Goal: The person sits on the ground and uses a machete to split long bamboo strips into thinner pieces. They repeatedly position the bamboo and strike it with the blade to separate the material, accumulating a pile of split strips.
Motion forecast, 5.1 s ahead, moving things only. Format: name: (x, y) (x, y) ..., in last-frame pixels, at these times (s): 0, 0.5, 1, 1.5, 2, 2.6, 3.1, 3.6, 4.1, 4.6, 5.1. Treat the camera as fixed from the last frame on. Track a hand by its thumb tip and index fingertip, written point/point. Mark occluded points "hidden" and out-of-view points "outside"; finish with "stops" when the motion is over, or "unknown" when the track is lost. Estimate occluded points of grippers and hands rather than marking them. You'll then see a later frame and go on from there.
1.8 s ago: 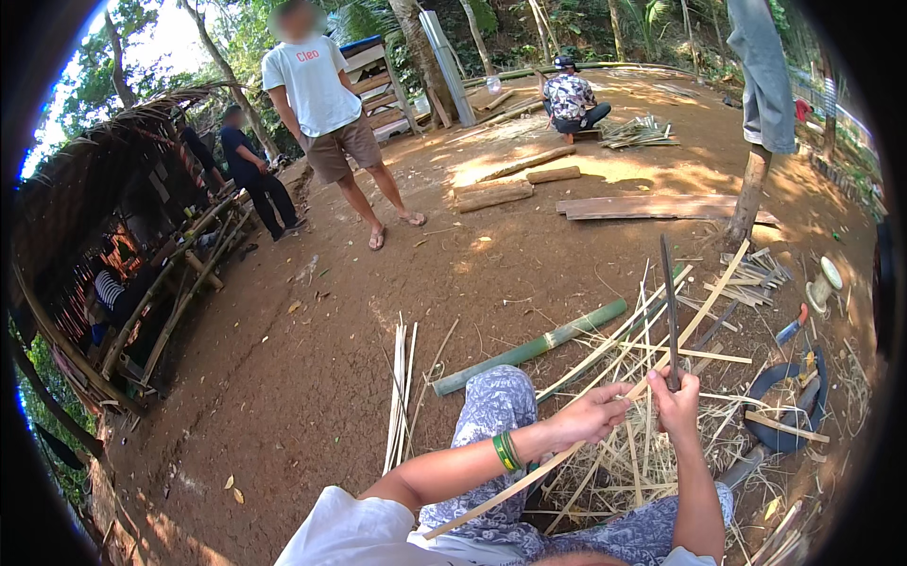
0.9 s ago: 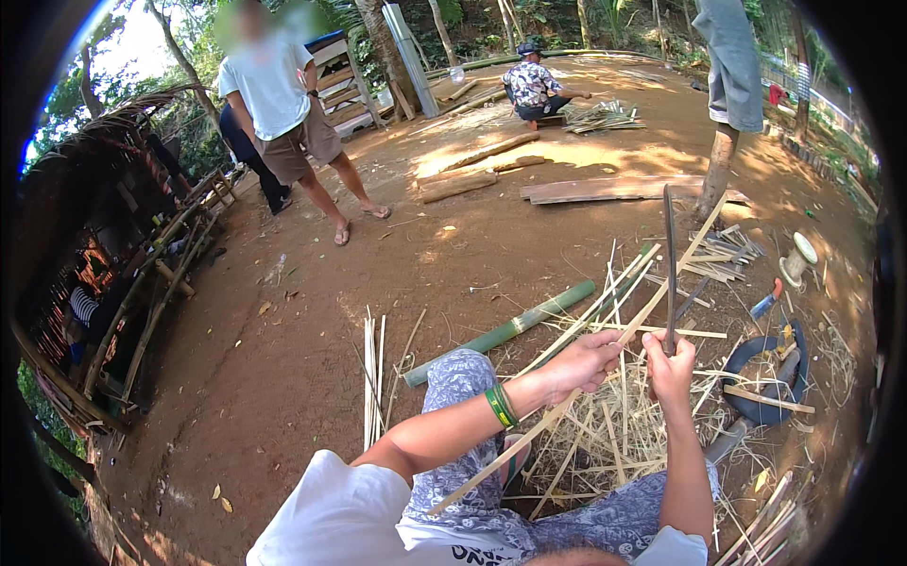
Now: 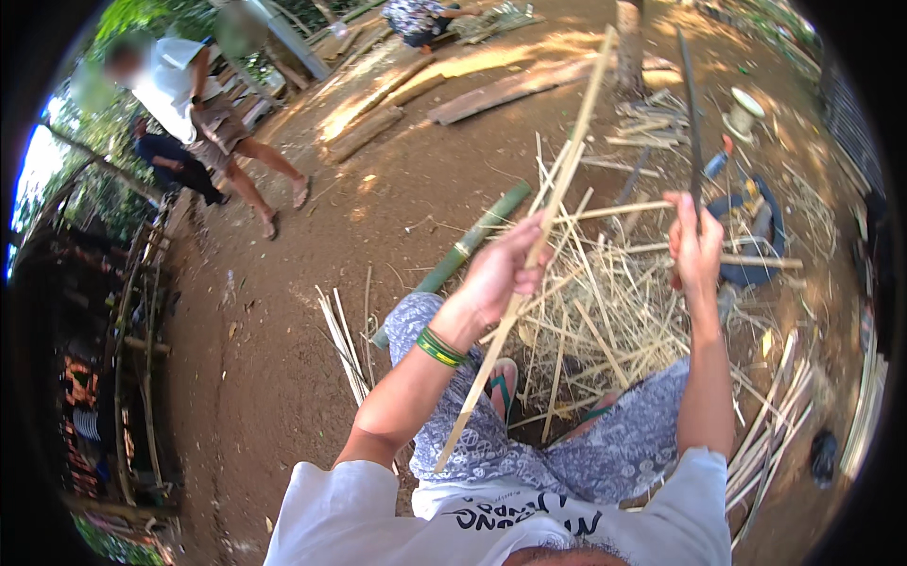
machete with a red-brown handle: (696, 156) (537, 245) (518, 213) (531, 194) (519, 217) (514, 218) (678, 134) (655, 151) (555, 342) (545, 340) (542, 350)
long thin bamboo strip: (531, 258) (543, 269) (522, 260) (516, 263) (503, 262) (499, 260) (508, 278) (548, 309) (551, 376) (561, 355) (559, 363)
left hand: (535, 235)/(552, 212) (535, 246)/(559, 230) (501, 278)/(528, 246) (498, 292)/(520, 257) (489, 280)/(503, 243) (483, 287)/(498, 252) (500, 308)/(503, 269) (530, 325)/(550, 292) (566, 356)/(585, 336) (556, 357)/(572, 341) (552, 370)/(570, 353)
right hand: (682, 195)/(665, 200) (575, 293)/(604, 253) (550, 261)/(579, 228) (560, 244)/(587, 216) (544, 259)/(576, 239) (536, 263)/(567, 242) (658, 183)/(639, 188) (652, 221)/(635, 223) (579, 376)/(612, 343) (564, 372)/(607, 332) (559, 382)/(602, 337)

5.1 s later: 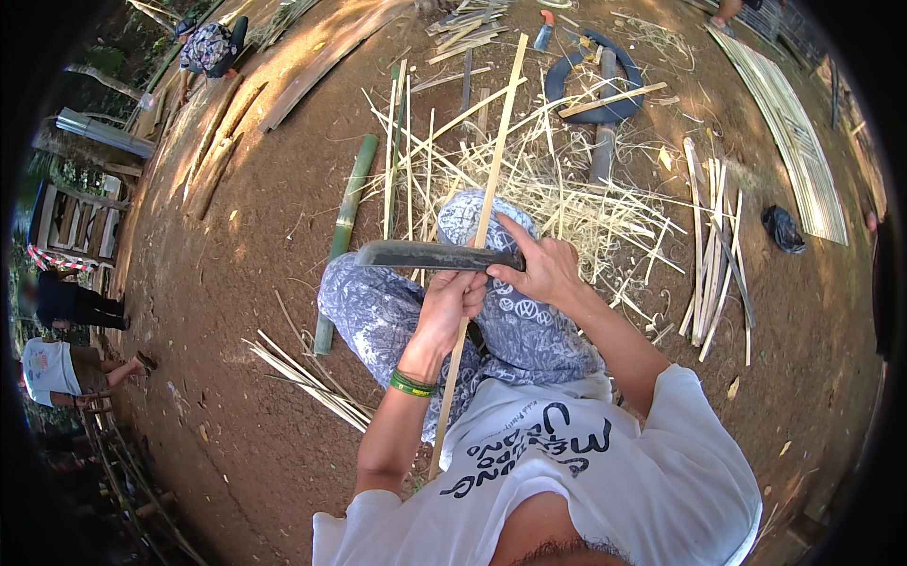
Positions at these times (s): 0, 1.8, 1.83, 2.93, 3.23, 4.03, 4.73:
machete with a red-brown handle: (456, 256) (458, 238) (458, 238) (464, 242) (608, 101) (461, 238) (473, 243)
long thin bamboo strip: (478, 258) (479, 249) (479, 248) (469, 278) (467, 316) (485, 244) (488, 260)
left hand: (475, 267)/(483, 244) (477, 242)/(490, 239) (477, 242)/(490, 240) (463, 295)/(471, 271) (450, 361)/(462, 337) (481, 251)/(493, 251) (487, 253)/(497, 263)
right hand: (488, 274)/(505, 216) (489, 258)/(507, 209) (489, 256)/(506, 207) (495, 257)/(513, 206) (616, 136)/(627, 138) (490, 254)/(510, 199) (498, 261)/(519, 197)

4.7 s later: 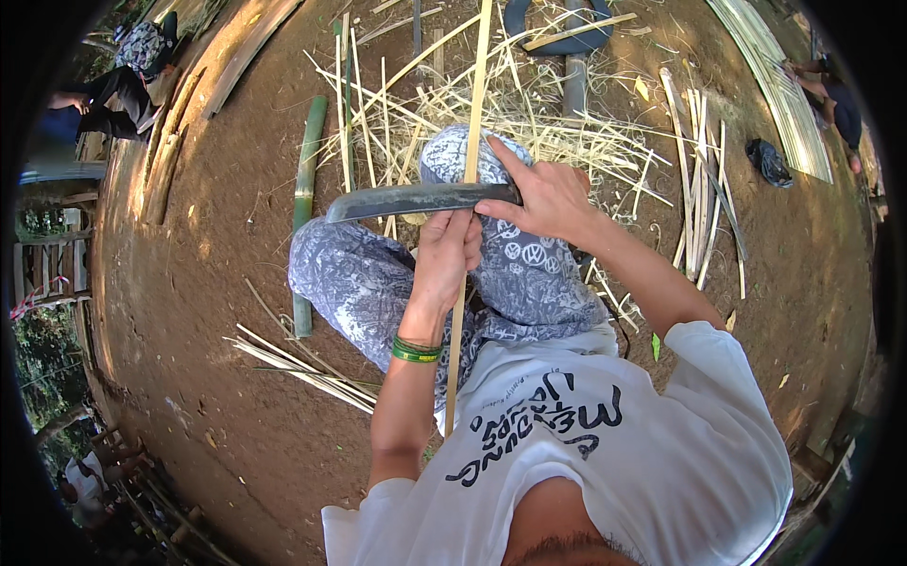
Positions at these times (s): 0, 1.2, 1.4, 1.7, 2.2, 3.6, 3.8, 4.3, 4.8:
machete with a red-brown handle: (446, 195) (438, 196) (441, 181) (442, 192) (457, 164) (443, 197) (446, 197) (446, 204) (455, 192)
long thin bamboo strip: (466, 212) (459, 215) (455, 230) (452, 252) (442, 306) (463, 211) (463, 216) (452, 250) (439, 301)
left hand: (465, 205)/(478, 214) (458, 220)/(471, 205) (455, 239)/(465, 216) (446, 280)/(452, 251) (430, 390)/(433, 359) (462, 212)/(475, 210) (458, 224)/(472, 211) (448, 283)/(457, 256) (432, 364)/(440, 336)
right hand: (479, 212)/(493, 137) (472, 214)/(499, 144) (472, 207)/(502, 142) (475, 218)/(503, 149) (495, 185)/(520, 141) (479, 218)/(501, 146) (480, 218)/(501, 147) (478, 222)/(505, 150) (485, 223)/(515, 149)

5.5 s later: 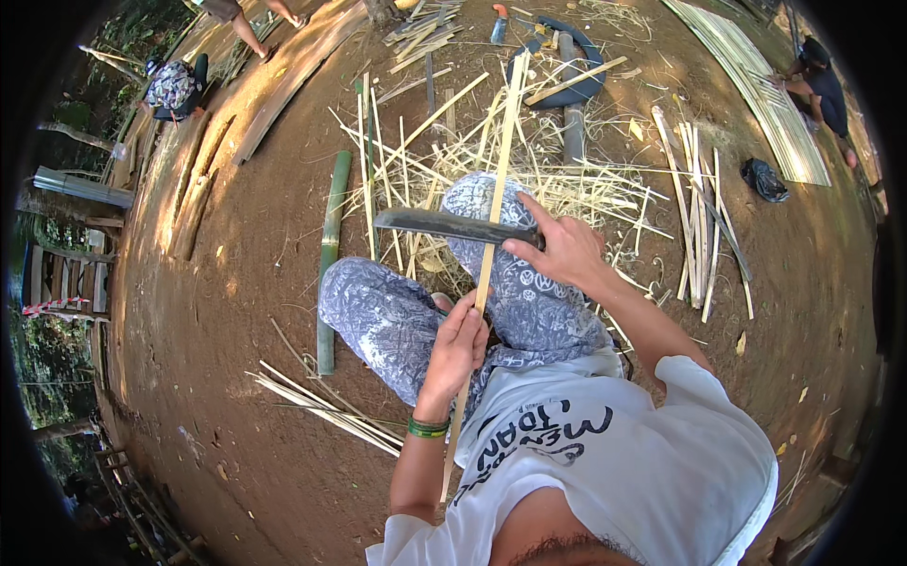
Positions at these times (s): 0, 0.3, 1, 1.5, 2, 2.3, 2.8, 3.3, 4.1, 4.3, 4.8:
machete with a red-brown handle: (475, 229) (477, 234) (473, 241) (473, 221) (469, 221) (471, 215) (471, 251) (467, 250) (475, 247) (478, 238) (570, 44)
long thin bamboo strip: (485, 277) (488, 266) (481, 265) (476, 266) (472, 279) (468, 308) (483, 266) (472, 295) (465, 363) (464, 378) (430, 332)
left hand: (475, 314)/(486, 297) (482, 267)/(495, 262) (485, 258)/(493, 266) (480, 259)/(489, 261) (477, 284)/(487, 280) (470, 321)/(481, 316) (487, 264)/(496, 270) (475, 311)/(486, 306) (463, 402)/(472, 392) (461, 427)/(469, 418) (429, 386)/(431, 370)
right hand: (508, 247)/(526, 195) (504, 252)/(522, 196) (502, 251)/(521, 196) (500, 243)/(516, 192) (498, 237)/(514, 192) (500, 239)/(515, 190) (497, 263)/(518, 194) (493, 266)/(514, 196) (502, 267)/(523, 198) (511, 246)/(536, 190) (564, 100)/(562, 88)

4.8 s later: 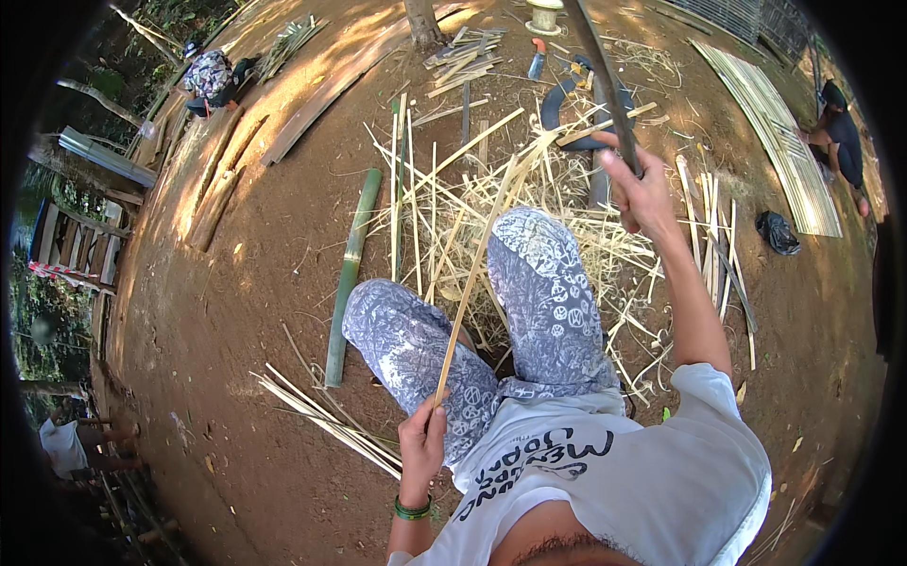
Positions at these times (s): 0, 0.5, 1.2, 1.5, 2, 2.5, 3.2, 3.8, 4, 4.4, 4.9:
machete with a red-brown handle: (612, 99) (467, 8) (504, 55) (648, 28) (568, 23) (598, 38) (569, 66) (572, 62) (592, 77) (579, 80) (565, 82)
long thin bamboo strip: (448, 361) (383, 294) (420, 310) (335, 364) (399, 205) (391, 137) (389, 159) (382, 147) (396, 150) (372, 138) (363, 144)
left hand: (441, 412)/(445, 397) (379, 352)/(367, 326) (403, 367)/(394, 342) (343, 406)/(338, 389) (386, 234)/(381, 208) (373, 158)/(366, 162) (359, 181)/(347, 183) (348, 172)/(334, 181) (355, 176)/(340, 182) (343, 172)/(333, 189) (341, 175)/(328, 192)
right hand: (602, 154)/(599, 140) (475, 87)/(481, 91) (528, 102)/(543, 105) (628, 52)/(634, 63) (550, 56)/(549, 62) (572, 37)/(570, 51) (556, 73)/(549, 77) (566, 66)/(559, 73) (586, 70)/(581, 78) (575, 78)/(573, 88) (562, 79)/(554, 89)

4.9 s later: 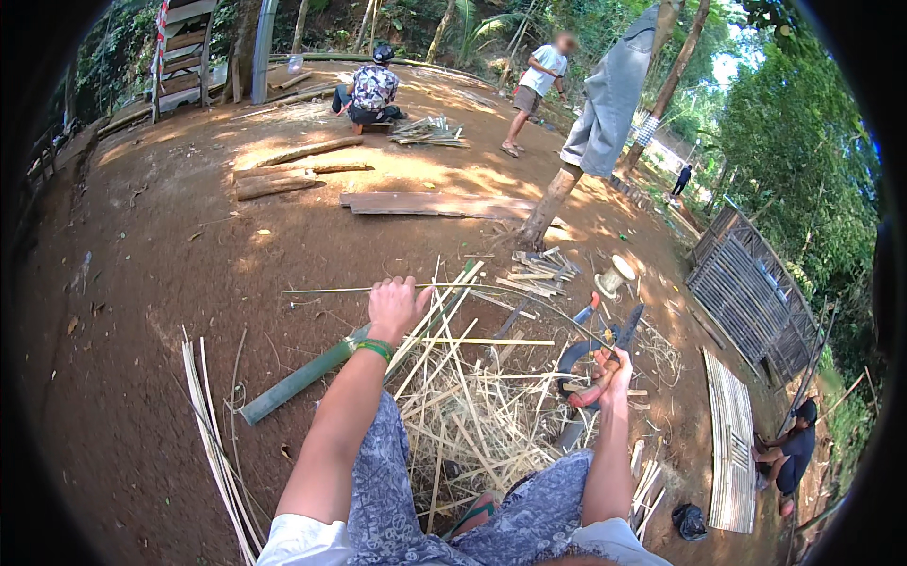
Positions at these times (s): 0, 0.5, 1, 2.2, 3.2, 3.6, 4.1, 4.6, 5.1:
long thin bamboo strip: (465, 286) (470, 293) (475, 301) (467, 293) (463, 286) (461, 291) (456, 292) (453, 294) (449, 298)
left hand: (431, 291)/(408, 291) (433, 298)/(410, 295) (428, 297)/(401, 292) (430, 300)/(397, 305) (427, 297)/(391, 306) stops

